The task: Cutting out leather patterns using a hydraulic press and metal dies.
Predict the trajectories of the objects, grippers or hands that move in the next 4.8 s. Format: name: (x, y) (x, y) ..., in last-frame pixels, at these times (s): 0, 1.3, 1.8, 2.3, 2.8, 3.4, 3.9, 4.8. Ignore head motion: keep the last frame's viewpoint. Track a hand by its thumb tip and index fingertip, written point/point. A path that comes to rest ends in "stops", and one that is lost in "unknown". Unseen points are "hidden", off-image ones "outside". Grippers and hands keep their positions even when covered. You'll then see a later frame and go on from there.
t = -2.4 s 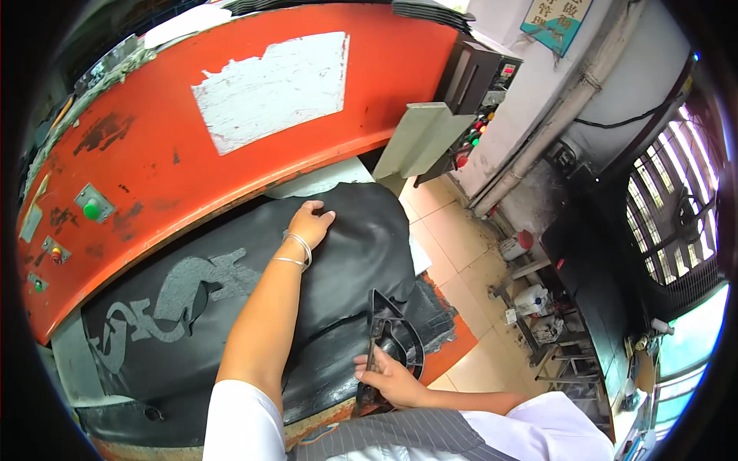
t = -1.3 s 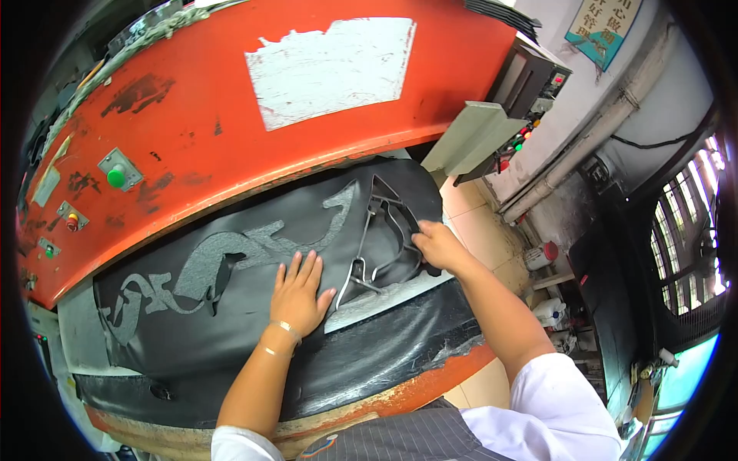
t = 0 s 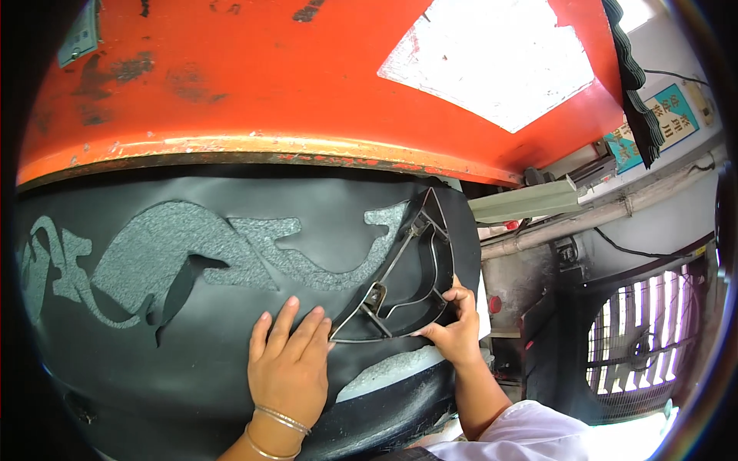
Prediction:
large curved metal cutting die: (407, 277) (431, 259) (431, 259) (431, 259) (431, 259) (453, 259) (510, 269) (524, 294)
black leather sheet: (219, 311) (219, 311) (219, 311) (219, 311) (219, 311) (219, 311) (219, 311) (241, 294)
sliding press table with white cutting board: (254, 311) (254, 311) (254, 311) (157, 325) (226, 269) (263, 300) stops
right hand: (411, 329)/(446, 298) (311, 407)/(350, 325) unknown

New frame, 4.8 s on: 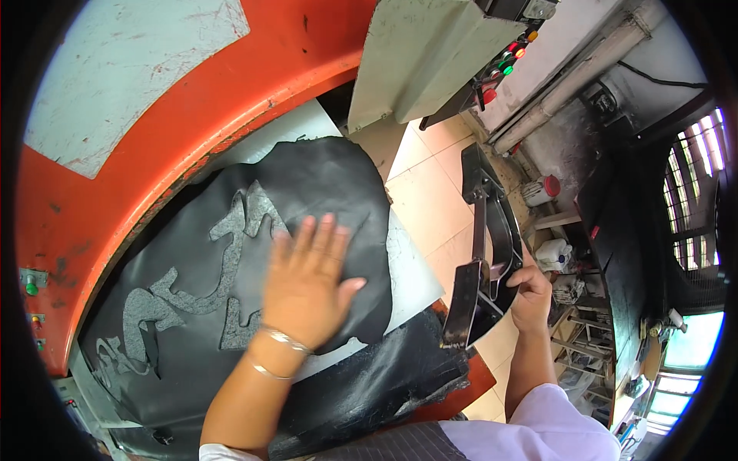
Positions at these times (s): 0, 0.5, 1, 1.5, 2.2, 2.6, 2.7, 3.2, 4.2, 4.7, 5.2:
large curved metal cutting die: (487, 248) (404, 250) (320, 267) (337, 269) (324, 269) (319, 273) (316, 275) (342, 278) hidden hidden (236, 233)
black leather sheet: (219, 323) (211, 344) stops
sliding press table with white cutting board: (248, 305) (248, 305) (248, 305) (248, 305) (248, 305) (248, 305) (248, 305) (217, 345) (101, 412) (116, 393) (142, 357)
left hand: (353, 287)/(345, 236) (340, 358)/(340, 317) (330, 365)/(302, 333) (332, 364)/(312, 360) (336, 359)/(293, 291) (337, 365)/(290, 295) (335, 365)/(287, 297) (343, 362)/(288, 296) unknown
right hand: (495, 287)/(511, 288) (441, 296)/(452, 279) (386, 297)/(388, 274) (399, 297)/(405, 275) (393, 280)/(393, 193) (390, 284)/(388, 198) (387, 286)/(383, 200) (399, 289)/(409, 212) unknown

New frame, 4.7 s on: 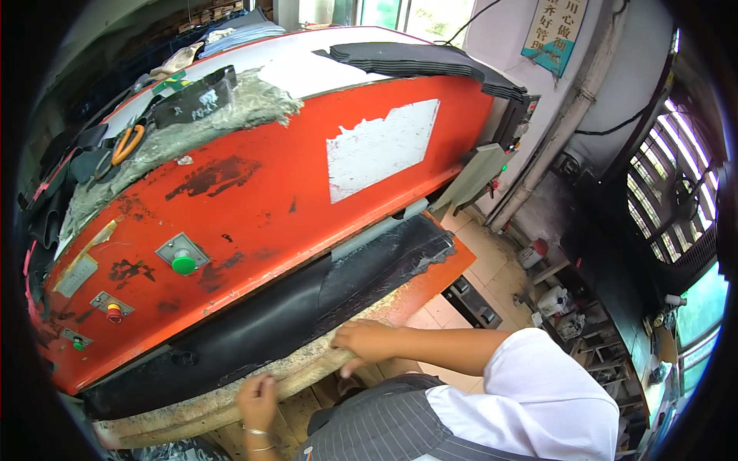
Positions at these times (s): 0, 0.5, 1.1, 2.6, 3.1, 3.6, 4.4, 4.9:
large curved metal cutting die: hidden (408, 214) (442, 237) (458, 428) (464, 388) (467, 354) (434, 353) (434, 353)
small metal cutting die: (184, 357) (184, 357) (184, 357) (184, 357) (184, 357) (184, 357) (247, 435) (369, 314)
sliding press table with white cutting board: (283, 311) (305, 296) (295, 328) stops
left hand: (265, 379)/(264, 374) (332, 377)/(323, 380) (442, 309)/(432, 285) outside outside outside (259, 434)/(242, 428) (357, 374)/(354, 369)
right hand: (344, 368)/(333, 344) (378, 370)/(369, 353) (461, 267)/(461, 260) (497, 423)/(488, 427) (490, 361)/(491, 353) (454, 392)/(459, 375) (371, 400)/(343, 399) (384, 316)/(375, 296)

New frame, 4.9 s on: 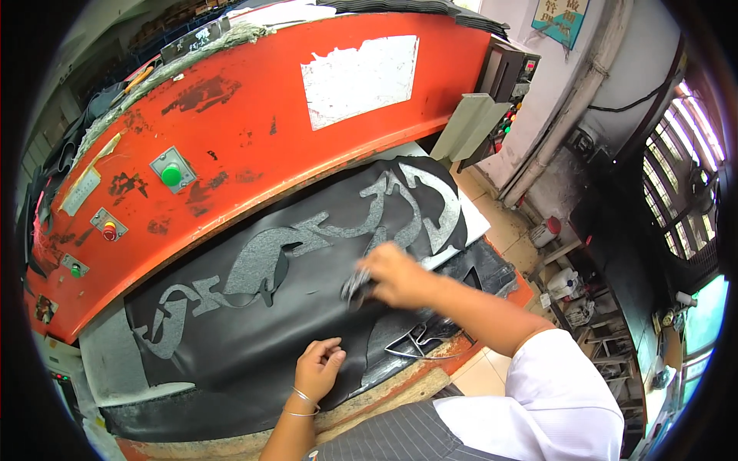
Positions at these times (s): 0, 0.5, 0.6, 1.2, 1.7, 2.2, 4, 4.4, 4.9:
small metal cutting die: (357, 286) (399, 208) (399, 208) (400, 209) hidden hidden (425, 197) (412, 201) hidden
left hand: (341, 353)/(339, 346) (330, 358)/(331, 353) (329, 356)/(329, 350) (233, 342)/(231, 333) (91, 309)/(79, 307) (316, 382)/(312, 377) (386, 314)/(378, 275) (139, 309)/(126, 307) (98, 331)/(91, 322)
right hand: (374, 289)/(365, 265) (393, 228)/(405, 194) (399, 232)/(401, 198) (395, 230)/(404, 190) (173, 227)/(185, 202) (348, 390)/(335, 367) (420, 211)/(435, 201) (314, 247)/(334, 208) (173, 261)/(186, 240)

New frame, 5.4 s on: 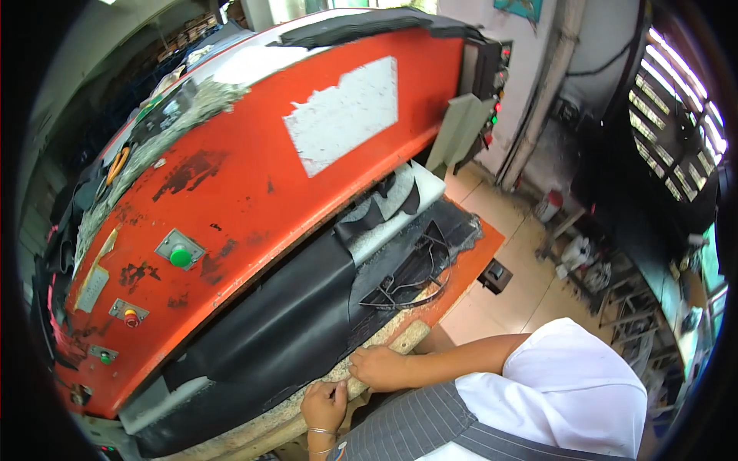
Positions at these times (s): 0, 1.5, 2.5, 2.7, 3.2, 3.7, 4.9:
small metal cutting die: hidden (410, 204) (446, 189) (401, 194) (383, 208) (375, 221) hidden
black leather sheet: (277, 323) (315, 302) (312, 296) (307, 306) (287, 319) (270, 347) (270, 347)
sliding press table with white cutting board: (288, 305) (316, 315) (316, 315) (316, 315) (316, 315) (316, 315) (300, 301)
left hand: (344, 384)/(339, 387) (409, 274)/(400, 261) (342, 336)/(334, 323) (356, 334)/(341, 321) (369, 329)/(349, 317) (175, 357)/(166, 354) (359, 388)/(353, 392)
right hand: (370, 391)/(359, 371) (407, 215)/(416, 208) (442, 204)/(443, 192) (407, 212)/(401, 195) (389, 223)/(385, 201) (314, 278)/(307, 245) (381, 381)/(390, 366)

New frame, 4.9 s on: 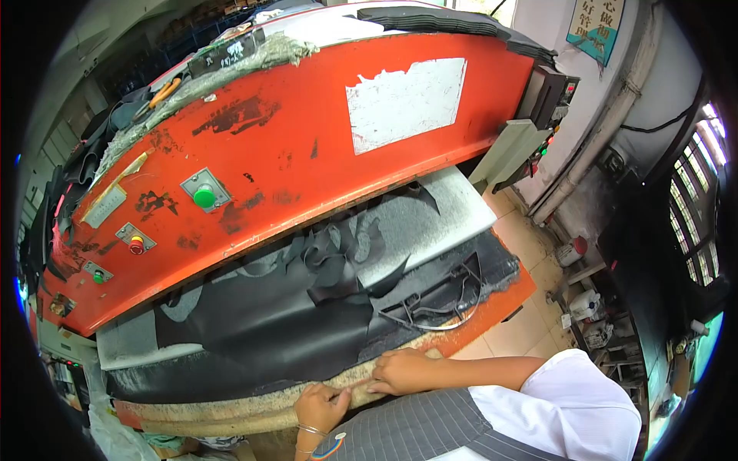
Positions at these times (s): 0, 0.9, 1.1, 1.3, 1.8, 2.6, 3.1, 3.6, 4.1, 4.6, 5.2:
small metal cutting die: hidden (460, 180) (379, 200) (359, 226) (366, 221) (323, 387) stops
black leather sheet: (271, 317) (293, 318) (283, 327) (290, 334) (240, 437) (181, 426) (183, 435) outside hidden (55, 223) hidden
sliding press table with white cutting board: (306, 282) (287, 307) stops
left hand: (346, 393)/(338, 394) (359, 315)/(344, 286) (363, 306)/(357, 277) (383, 301)/(378, 287) outside (199, 373)/(182, 373) (171, 428)/(168, 422) unknown
right hand: (371, 392)/(384, 378) (439, 161)/(444, 170) (374, 205)/(390, 200) (351, 239)/(360, 220) (363, 232)/(365, 212) (247, 410)/(235, 385) unknown

